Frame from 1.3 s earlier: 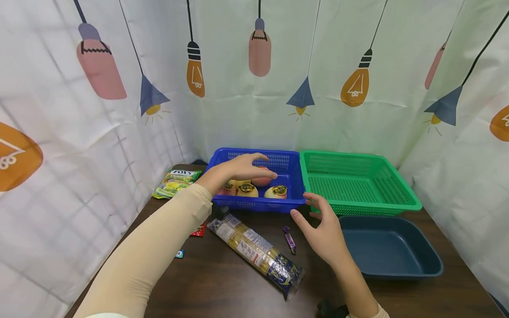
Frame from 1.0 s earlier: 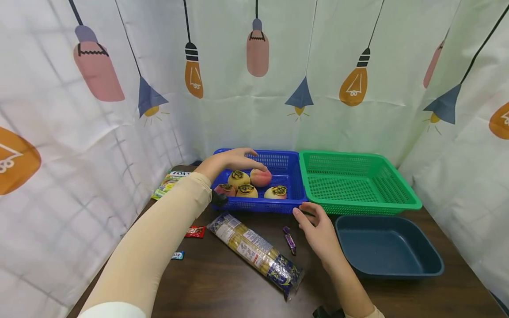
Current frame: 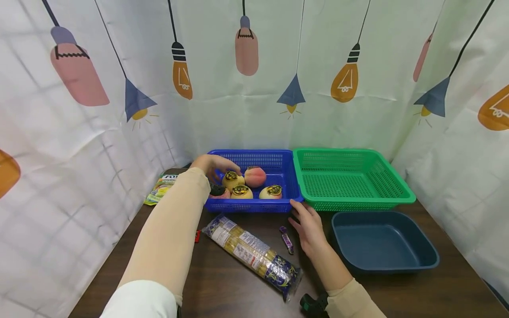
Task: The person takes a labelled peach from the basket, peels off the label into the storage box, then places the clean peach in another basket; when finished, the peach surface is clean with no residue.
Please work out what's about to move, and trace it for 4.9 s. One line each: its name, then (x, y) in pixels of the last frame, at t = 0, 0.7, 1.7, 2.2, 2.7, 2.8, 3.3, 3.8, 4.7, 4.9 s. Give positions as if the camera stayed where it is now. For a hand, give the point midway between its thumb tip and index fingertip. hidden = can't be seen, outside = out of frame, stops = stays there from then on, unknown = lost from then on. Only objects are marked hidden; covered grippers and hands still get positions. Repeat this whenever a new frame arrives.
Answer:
yellow peach: (233, 180) (232, 181) (235, 167) (251, 175) (267, 217) (268, 221) (266, 229) (263, 232) stops
black and gold sticker label: (231, 176) (231, 177) (231, 156) (241, 167) (256, 211) (257, 216) (260, 226) (265, 230) (270, 236) (269, 239)
left hand: (228, 170) (230, 180) (232, 159) (243, 169) (261, 211) (263, 215) (260, 228) (263, 232) stops
right hand: (288, 201) (287, 199) (286, 197) (286, 198) (285, 198) (285, 198) (285, 198) (280, 210) (261, 238) (266, 239)

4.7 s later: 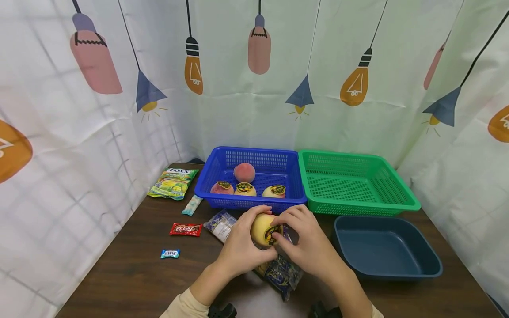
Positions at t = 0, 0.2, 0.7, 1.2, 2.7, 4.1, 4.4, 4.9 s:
yellow peach: (266, 230) (265, 229) (265, 228) (264, 229) (266, 231) (267, 233) (267, 234) (281, 236)
black and gold sticker label: (274, 234) (273, 237) (289, 228) (330, 215) (353, 249) stops
left hand: (267, 231) (265, 231) (265, 232) (265, 232) (266, 234) (267, 235) (268, 236) (283, 237)
right hand: (264, 235) (270, 236) (292, 231) (332, 216) (348, 242) unknown

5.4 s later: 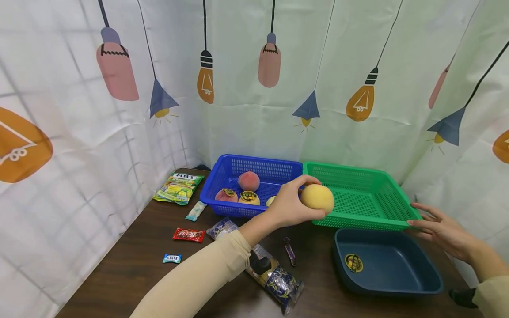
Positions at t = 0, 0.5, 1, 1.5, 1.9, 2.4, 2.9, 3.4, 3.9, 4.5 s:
yellow peach: (317, 200) (332, 190) (333, 197) (334, 204) stops
left hand: (318, 201) (333, 191) (338, 201) (340, 208) (338, 215) (303, 187) (262, 176) (237, 184) (234, 196) (227, 200)
right hand: (408, 212) (408, 212) (408, 213) (407, 212) (408, 213) (392, 211) (327, 233) (297, 228) (295, 212) (295, 208)

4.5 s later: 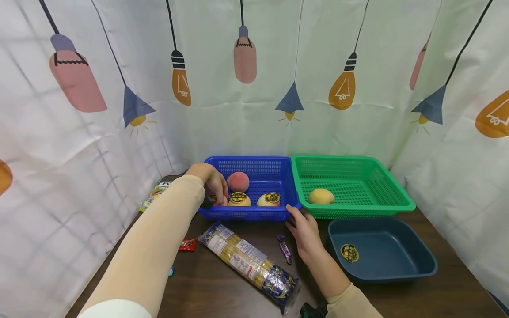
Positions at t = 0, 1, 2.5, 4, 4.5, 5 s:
pink and cream peach: (218, 201) (217, 191) (258, 238) (259, 246) stops
black and gold sticker label: hidden (217, 184) (253, 242) (267, 246) (284, 230) (320, 228)
left hand: (214, 205) (217, 190) (255, 239) (256, 248) stops
right hand: (284, 205) (283, 205) (282, 205) (261, 245) (282, 228) (317, 225)

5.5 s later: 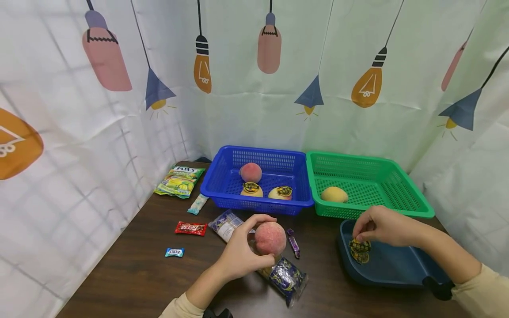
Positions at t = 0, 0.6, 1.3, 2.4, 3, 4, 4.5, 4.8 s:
pink and cream peach: (270, 238) (270, 240) (271, 241) (271, 242) (281, 248) (333, 179) (335, 177) (331, 181)
black and gold sticker label: (360, 246) (359, 256) stops
left hand: (268, 240) (267, 242) (267, 242) (268, 245) (279, 251) (331, 178) (332, 175) (330, 170)
right hand: (350, 243) (346, 254) (357, 225) (418, 197) (414, 200) stops

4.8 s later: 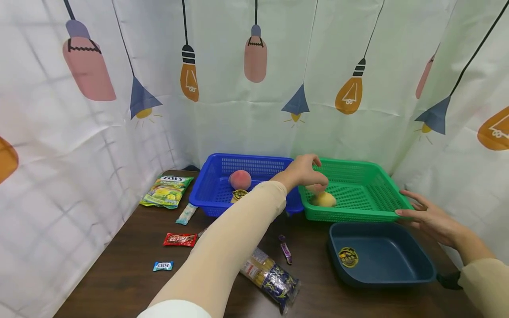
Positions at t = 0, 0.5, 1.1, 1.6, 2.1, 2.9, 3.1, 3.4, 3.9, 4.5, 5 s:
pink and cream peach: (318, 185) (350, 202) stops
pink peach: (240, 180) (240, 180) (240, 180) (240, 180) (240, 180) (240, 180) (240, 180) (240, 180) (243, 179) (247, 171) (263, 175)
left hand: (317, 175) (315, 182) (313, 184) (292, 172) (261, 167) (239, 170) (240, 172) (240, 177) (241, 180) (246, 168) (259, 172)
right hand: (396, 201) (396, 202) (395, 198) (361, 216) (308, 242) (288, 221) (286, 213) (286, 205) stops

